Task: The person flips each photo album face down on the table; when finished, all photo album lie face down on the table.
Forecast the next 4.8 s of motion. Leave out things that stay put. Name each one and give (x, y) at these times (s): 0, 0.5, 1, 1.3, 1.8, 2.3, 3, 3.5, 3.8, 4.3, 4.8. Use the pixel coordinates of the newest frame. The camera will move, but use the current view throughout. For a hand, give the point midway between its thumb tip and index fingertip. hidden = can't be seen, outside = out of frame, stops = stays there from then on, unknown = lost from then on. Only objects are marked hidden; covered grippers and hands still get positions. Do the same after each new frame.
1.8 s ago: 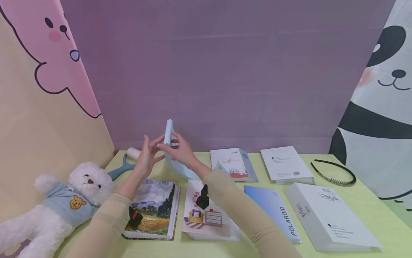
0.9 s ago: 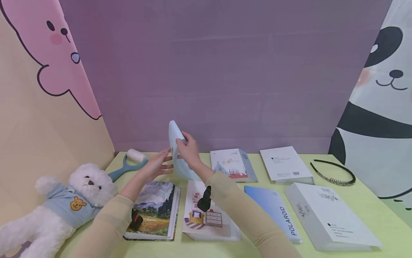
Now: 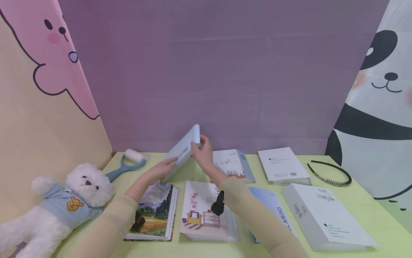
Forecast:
light blue photo album: (182, 151) (180, 157) (178, 162) (176, 163) stops
left hand: (186, 159) (187, 167) (182, 166) (181, 170) (180, 172) (178, 171) (177, 171) (177, 168) (183, 162) (209, 169) (238, 177)
right hand: (204, 139) (206, 146) (209, 163) (208, 167) (209, 173) (204, 169) (204, 170) (206, 166) (214, 159) (240, 163) (268, 175)

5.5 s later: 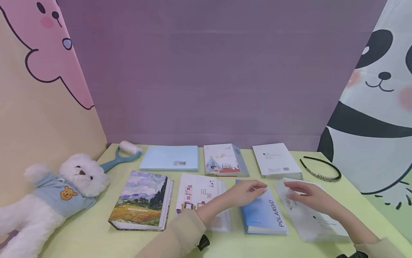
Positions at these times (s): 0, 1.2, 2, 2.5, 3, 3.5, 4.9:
large white photo album: (314, 210) (310, 208) (308, 206) (312, 200) (312, 196) (316, 197) (328, 201)
left hand: (272, 186) (305, 208) (302, 204) (305, 190) (309, 189) (315, 193) (326, 218)
right hand: (289, 187) (313, 213) (319, 215) (326, 201) (330, 193) (331, 187) (355, 197)

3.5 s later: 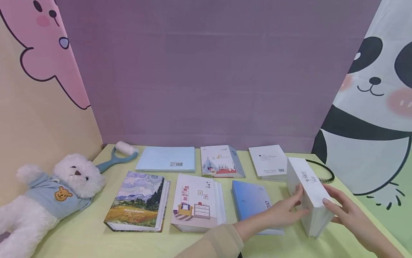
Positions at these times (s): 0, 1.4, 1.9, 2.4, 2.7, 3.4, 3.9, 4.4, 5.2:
large white photo album: (310, 197) (321, 201) (316, 203) (311, 207) stops
left hand: (309, 193) (320, 218) (312, 219) (307, 219) (306, 222) (309, 223) (307, 220) (306, 221) (302, 212)
right hand: (325, 188) (347, 197) unknown

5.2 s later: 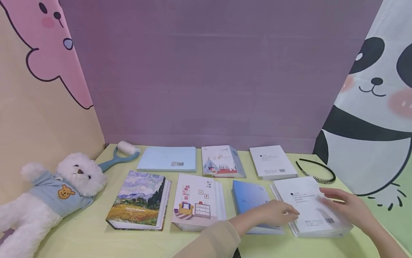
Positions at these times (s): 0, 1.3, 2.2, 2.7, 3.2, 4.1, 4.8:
blue Polaroid photo album: (257, 206) (257, 206) (257, 206) (255, 203) (245, 197) (247, 195) (261, 196)
left hand: (303, 212) (242, 192) (245, 199) (246, 188) (239, 178) (243, 174) (257, 191)
right hand: (323, 193) (264, 195) (262, 198) (261, 193) (254, 188) (257, 179) (271, 178)

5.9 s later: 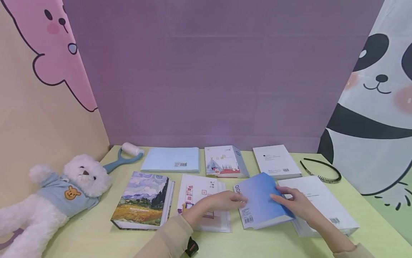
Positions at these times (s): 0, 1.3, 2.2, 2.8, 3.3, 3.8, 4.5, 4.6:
left hand: (254, 200) (251, 199) (250, 200) (245, 193) (220, 178) (196, 177) (191, 190) (191, 191)
right hand: (279, 189) (276, 193) (276, 193) (272, 187) (245, 187) (222, 188) (213, 196) (213, 196)

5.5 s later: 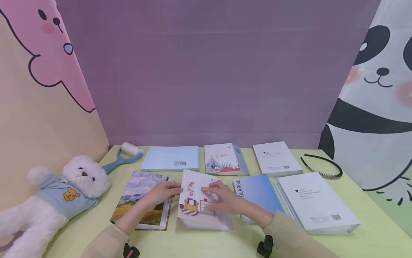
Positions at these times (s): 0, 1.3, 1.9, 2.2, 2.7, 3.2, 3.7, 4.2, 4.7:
pink photo album with living room illustration: (203, 199) (191, 191) (190, 186) (195, 187) (203, 188) (209, 189) (215, 190) (212, 199) (206, 201)
left hand: (193, 185) (187, 168) (190, 168) (196, 169) (204, 173) (209, 181) (212, 182) (209, 189) (204, 191)
right hand: (211, 195) (199, 184) (203, 175) (210, 169) (216, 169) (221, 172) (227, 173) (229, 183) (226, 189)

